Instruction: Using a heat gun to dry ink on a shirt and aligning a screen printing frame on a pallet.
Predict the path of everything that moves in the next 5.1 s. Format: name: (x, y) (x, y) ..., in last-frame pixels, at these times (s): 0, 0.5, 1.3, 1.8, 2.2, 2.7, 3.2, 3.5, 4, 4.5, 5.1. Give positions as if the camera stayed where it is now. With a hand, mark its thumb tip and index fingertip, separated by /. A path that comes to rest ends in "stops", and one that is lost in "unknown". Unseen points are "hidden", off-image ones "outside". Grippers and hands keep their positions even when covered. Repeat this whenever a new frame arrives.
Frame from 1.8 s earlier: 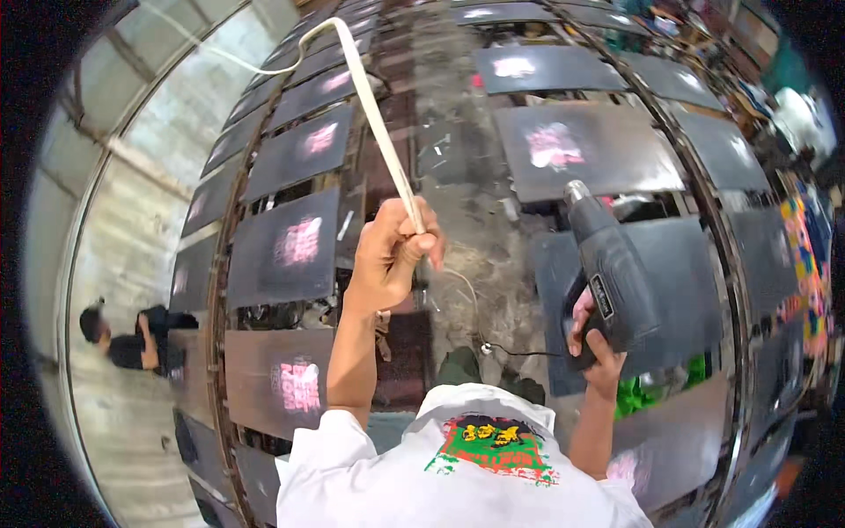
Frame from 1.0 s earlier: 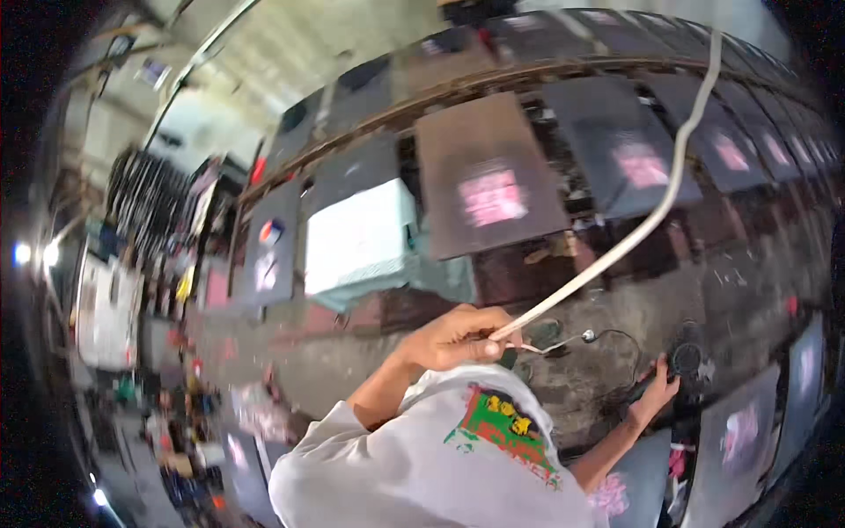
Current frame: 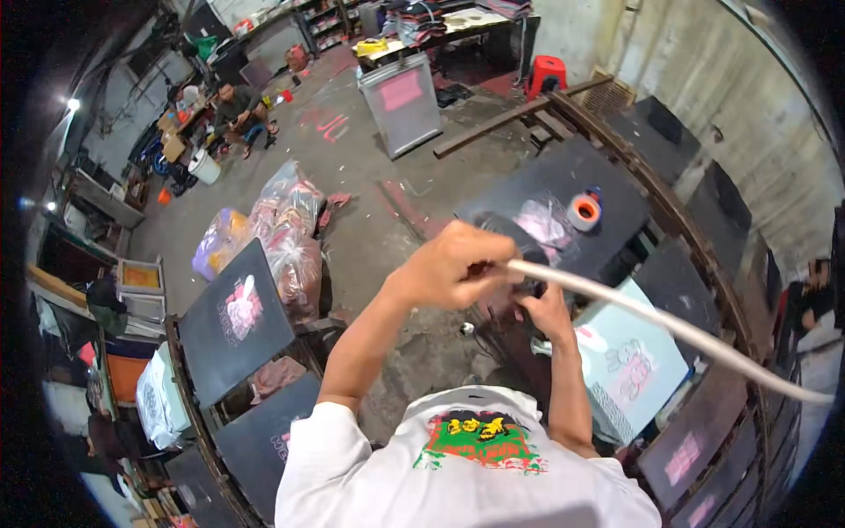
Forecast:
dark gray heat gun: (515, 251) (485, 119) (477, 137) (507, 172) (484, 187) hidden hidden hidden hidden hidden hidden
white extension cord: (660, 318) (544, 119) (544, 80) (605, 118) (584, 136) (625, 146) stops
tape roll in orange and blue dispenser: (584, 210) (584, 210) (584, 210) (584, 210) (584, 210) (584, 210) (584, 210) (584, 210) (598, 229) (602, 222) (439, 78)
black pen and slim tool: (549, 247) (549, 247) (549, 247) (549, 247) (549, 247) (549, 247) (549, 247) (549, 247) (564, 243) (500, 261) (446, 275)
left hand: (506, 275)/(508, 267) (440, 120)/(433, 118) (473, 76)/(471, 77) (536, 95)/(537, 97) (543, 110)/(549, 112) (386, 132)/(387, 136) (443, 126)/(443, 130) (449, 135)/(449, 140) (585, 228)/(603, 233) (583, 218)/(592, 223) (438, 103)/(441, 98)
right hand: (516, 293)/(518, 282) (475, 141)/(468, 142) (465, 139)/(468, 145) (498, 166)/(496, 181) (489, 175)/(489, 185) (462, 157)/(461, 162) (431, 130)/(433, 134) (543, 244)/(546, 248) (550, 267)/(556, 272) (392, 338)/(394, 343) (438, 289)/(432, 298)

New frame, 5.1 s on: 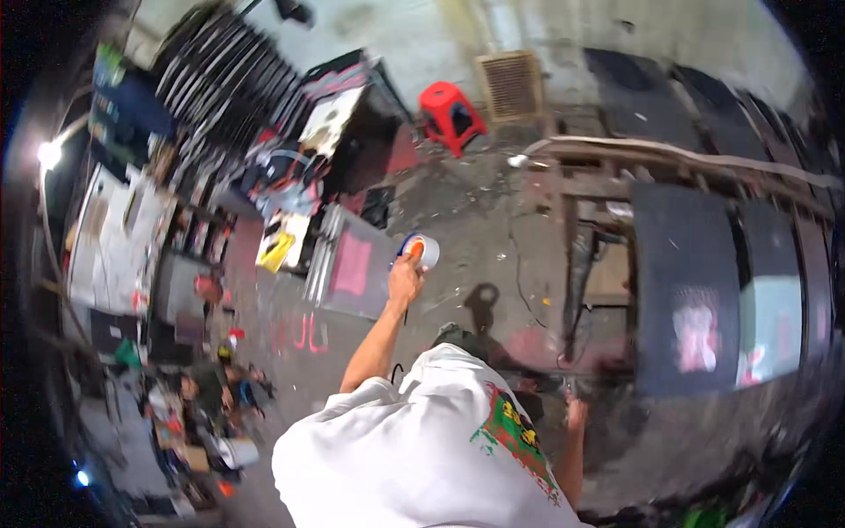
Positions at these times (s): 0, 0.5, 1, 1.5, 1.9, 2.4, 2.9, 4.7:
tape roll in orange and blue dispenser: (419, 251) (306, 215) (306, 207) (306, 201) (306, 201) (306, 201) (306, 201) hidden
screen printing frame with pink LOVE stencil: (359, 264) (359, 264) (359, 264) (359, 264) (359, 264) (359, 264) (364, 256) (608, 378)
black pen and slim tool: (569, 389) (523, 375) (515, 355) (541, 395) (558, 421) (577, 452) (496, 422) hidden
left hand: (430, 266)/(426, 256) (321, 241)/(326, 234) (323, 232)/(324, 230) (425, 328)/(428, 325) (488, 315)/(489, 316) (425, 377)/(427, 381) (347, 288)/(338, 282) outside
right hand: (574, 406)/(572, 414) (525, 370)/(531, 372) (517, 358)/(529, 362) (500, 399)/(499, 405) (514, 447)/(510, 449) (576, 455)/(571, 460) (506, 429)/(507, 438) (654, 516)/(660, 507)

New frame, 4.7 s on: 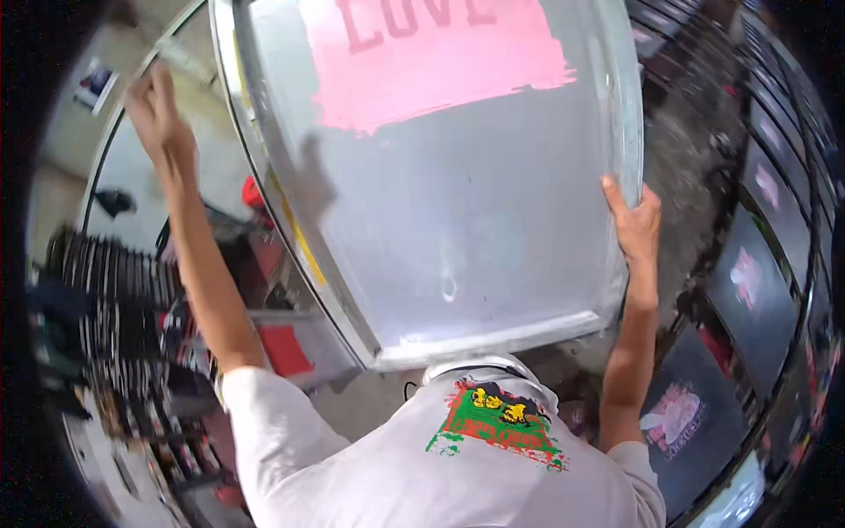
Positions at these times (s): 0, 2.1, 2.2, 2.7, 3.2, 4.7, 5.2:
screen printing frame with pink LOVE stencil: (442, 165) (590, 70) (593, 70) (632, 75) (675, 93) (638, 82) (587, 91)
left hand: (161, 73)/(171, 66) (556, 110)/(574, 114) (535, 124)/(558, 117) (620, 118)/(593, 137) (655, 121)/(636, 130) (633, 115)/(620, 131) (589, 133)/(580, 145)
right hand: (607, 177)/(615, 183) (663, 67)/(663, 66) (661, 69)/(660, 67) (696, 83)/(697, 80) (740, 121)/(742, 125) (699, 92)/(700, 90) (644, 78)/(642, 73)

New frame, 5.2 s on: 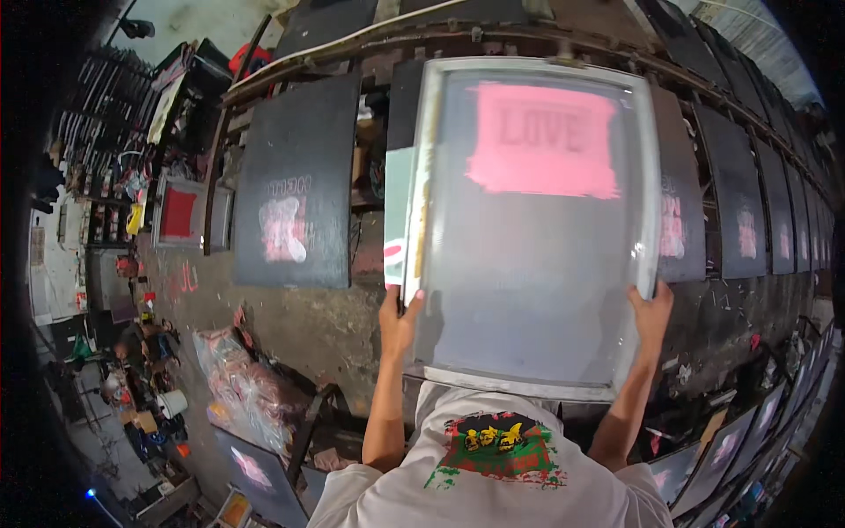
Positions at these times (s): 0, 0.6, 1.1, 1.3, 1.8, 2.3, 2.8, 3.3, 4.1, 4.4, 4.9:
screen printing frame with pink LOVE stencil: (532, 227) (476, 177) (472, 173) (472, 175) (476, 178) (474, 186) stops
black pen and slim tool: hidden (587, 204) (588, 190) (591, 191) (648, 210) stops
left hand: (422, 293)/(412, 288) (381, 239)/(370, 232) (388, 198)/(375, 196) (387, 193)/(377, 191) (382, 199)/(379, 199) (372, 201)/(376, 197) (373, 202)/(375, 198) (371, 214)/(371, 214) stops
right hand: (631, 288)/(644, 276) (575, 204)/(590, 203) (567, 199)/(584, 198) (569, 199)/(587, 196) (635, 209)/(645, 215) (575, 197)/(575, 201) (576, 196)/(576, 200) (578, 209)/(580, 216) (587, 218)/(585, 230) stops

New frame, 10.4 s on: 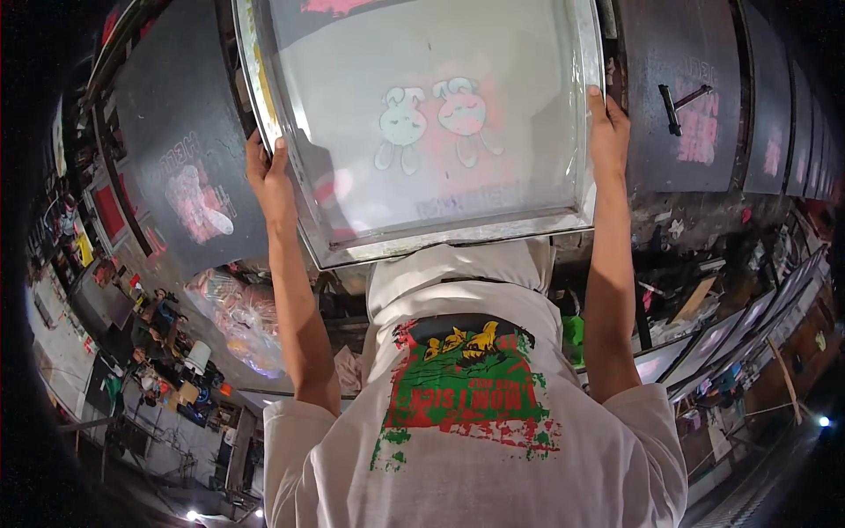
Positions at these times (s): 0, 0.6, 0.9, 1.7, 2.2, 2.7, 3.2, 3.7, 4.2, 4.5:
right hand: (592, 88)/(591, 95) (593, 79)/(588, 86) (592, 82)/(588, 85) (590, 82)/(588, 82) stops

